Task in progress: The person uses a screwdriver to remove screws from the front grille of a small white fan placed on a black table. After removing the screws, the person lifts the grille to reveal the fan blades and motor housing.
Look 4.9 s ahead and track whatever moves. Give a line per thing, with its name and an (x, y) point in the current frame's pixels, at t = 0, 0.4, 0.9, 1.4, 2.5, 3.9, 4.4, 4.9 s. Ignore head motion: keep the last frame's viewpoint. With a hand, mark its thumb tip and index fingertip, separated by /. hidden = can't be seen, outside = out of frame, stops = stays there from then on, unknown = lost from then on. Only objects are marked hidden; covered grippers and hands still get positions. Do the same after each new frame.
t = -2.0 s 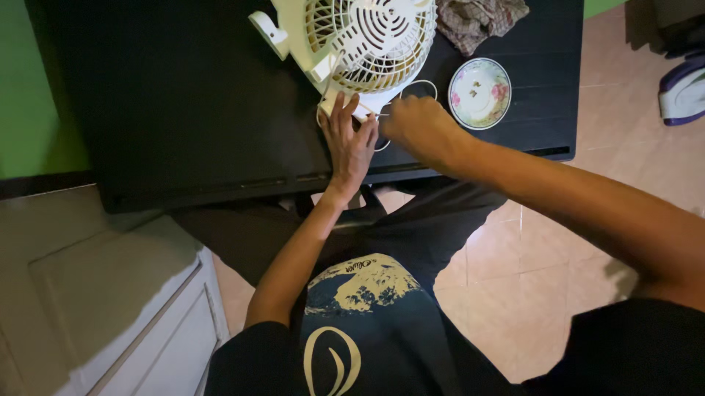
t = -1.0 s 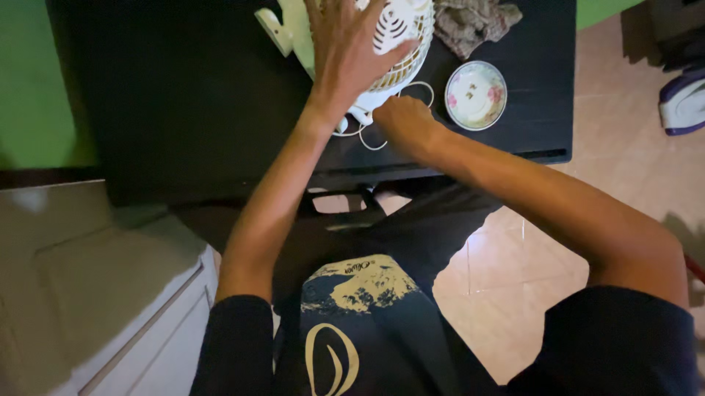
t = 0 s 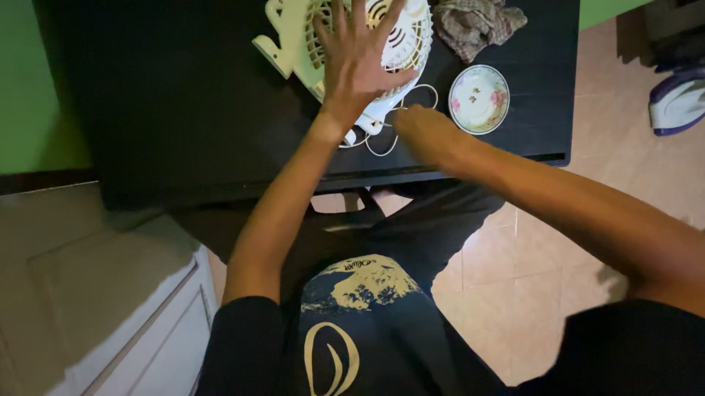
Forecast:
thin screwdriver: (394, 125) (398, 124) (400, 128) (400, 126) (401, 120) (458, 143) (345, 91) (301, 90)
left hand: (412, 76)/outside (419, 72)/outside (417, 74)/outside (419, 77)/outside (430, 74)/outside (266, 25)/(254, 12) (293, 108)/(287, 95) (295, 108)/(289, 91)
right hand: (407, 134)/(397, 127) (421, 139)/(420, 134) (419, 141)/(407, 128) (420, 142)/(420, 139) (410, 124)/(409, 121) (467, 155)/(461, 139) (379, 96)/(352, 87) (329, 84)/(329, 84)

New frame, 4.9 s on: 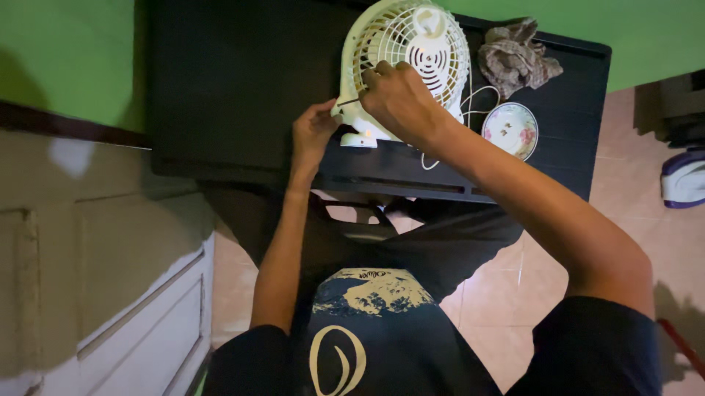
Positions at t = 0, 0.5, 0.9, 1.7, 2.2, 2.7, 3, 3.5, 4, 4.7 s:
small white fan: (403, 66) (406, 63) (407, 64) (404, 76) (398, 90) (424, 95) stops
thin screwdriver: (355, 101) (336, 103) (347, 103) (474, 136) (449, 144) (496, 165) (538, 136) (522, 135) (535, 132) (513, 124)
left hand: (340, 118)/(337, 102) (338, 113)/(338, 104) (340, 114)/(338, 108) (336, 105)/(335, 105) (325, 88)/(324, 84) (447, 84)/(408, 37) (439, 86)/(412, 31) (436, 99)/(426, 40) (439, 101)/(431, 42) (439, 100)/(432, 41)
right hand: (382, 100)/(381, 99) (359, 109)/(365, 105) (356, 106)/(366, 94) (468, 138)/(474, 142) (423, 159)/(435, 161) (487, 172)/(477, 183) (524, 146)/(531, 146) (516, 140)/(520, 140) (526, 145)/(531, 140) (509, 139)/(514, 139)

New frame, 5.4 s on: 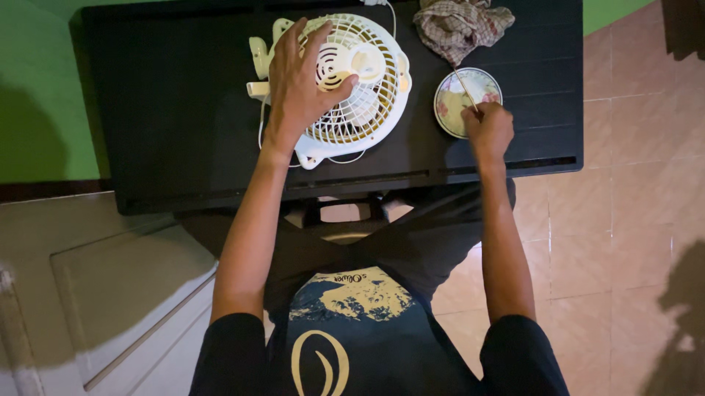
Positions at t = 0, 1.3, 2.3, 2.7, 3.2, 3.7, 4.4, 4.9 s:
thin screwdriver: (470, 99) (362, 145) (364, 147) (409, 149) (479, 100) (418, 140) (374, 137) (353, 134)
right hand: (465, 112)/(473, 111) (376, 146)/(372, 137) (374, 150)/(370, 140) (411, 152)/(410, 145) (470, 112)/(475, 108) (435, 146)/(432, 135) (394, 151)/(393, 145) (371, 140)/(372, 134)

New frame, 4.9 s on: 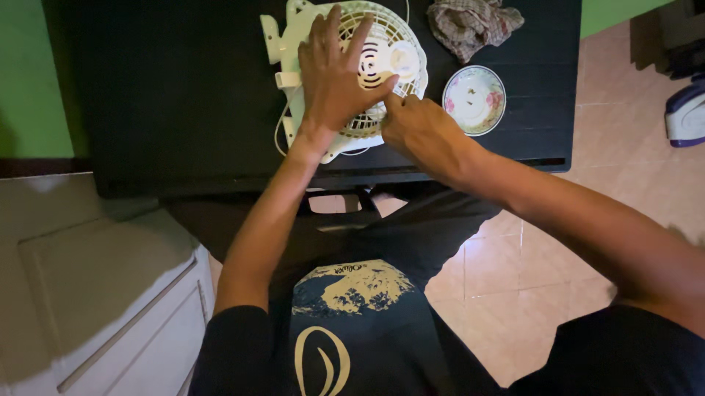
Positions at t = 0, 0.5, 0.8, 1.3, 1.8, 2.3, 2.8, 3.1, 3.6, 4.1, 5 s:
thin screwdriver: (384, 126) (392, 127) (385, 128) (392, 129) (397, 130) (400, 131) (404, 132) (397, 133) (395, 134) (403, 131) (396, 134)
right hand: (403, 133)/(404, 127) (404, 145)/(405, 141) (403, 144)/(402, 138) (413, 140)/(410, 132) (424, 140)/(411, 117) (420, 149)/(416, 146) (422, 135)/(422, 135) (421, 146)/(412, 132) (416, 141)/(409, 126) (419, 146)/(413, 137) (415, 154)/(417, 151)

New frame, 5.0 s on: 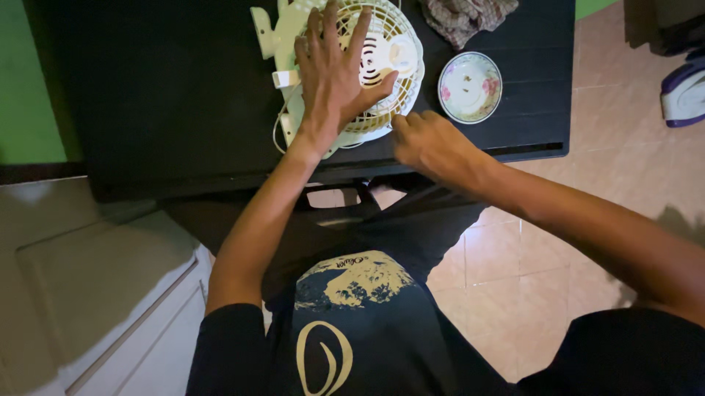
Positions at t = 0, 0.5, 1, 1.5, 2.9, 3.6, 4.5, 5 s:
right hand: (411, 146)/(413, 143) (417, 143)/(410, 130) (416, 147)/(416, 144) (412, 164)/(420, 163) (420, 153)/(428, 156) (422, 156)/(429, 156) (414, 154)/(426, 154) (420, 140)/(410, 125)

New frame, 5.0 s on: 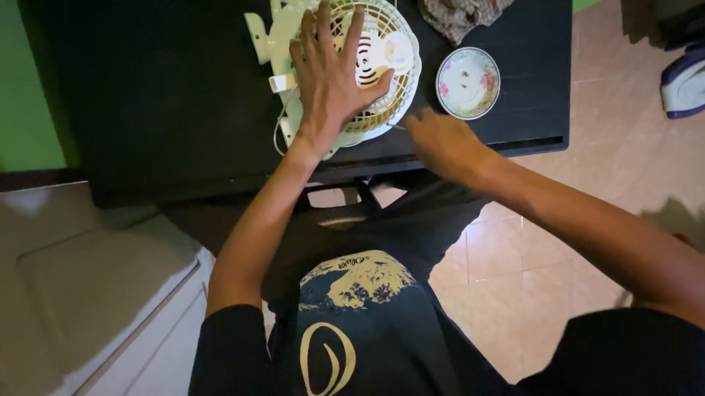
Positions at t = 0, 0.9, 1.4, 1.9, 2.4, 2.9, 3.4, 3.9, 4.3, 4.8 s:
small white fan: (351, 69) (351, 71) (361, 67) (372, 69) (370, 71) (370, 71) (366, 74) (370, 81) (372, 93) (367, 95)
thin screwdriver: (401, 128) (393, 129) (460, 116) (432, 123) (425, 115) (429, 120) (475, 112) (482, 81) (486, 83) (474, 76)
left hand: (392, 71)/(356, 6) (390, 72)/(357, 8) (387, 70)/(354, 6) (383, 66)/(353, 2) (389, 125)/(407, 24) (387, 124)/(401, 29) (419, 82)/(383, 30) (407, 81)/(392, 66) (404, 78)/(400, 72) (409, 68)/(387, 31)
right hand: (420, 139)/(410, 124) (406, 156)/(410, 146) (468, 139)/(477, 136) (396, 137)/(413, 135) (408, 124)/(409, 125) (409, 123)/(412, 126) (458, 120)/(462, 149) (476, 95)/(482, 91) (480, 96)/(483, 92) (474, 89)/(478, 89)

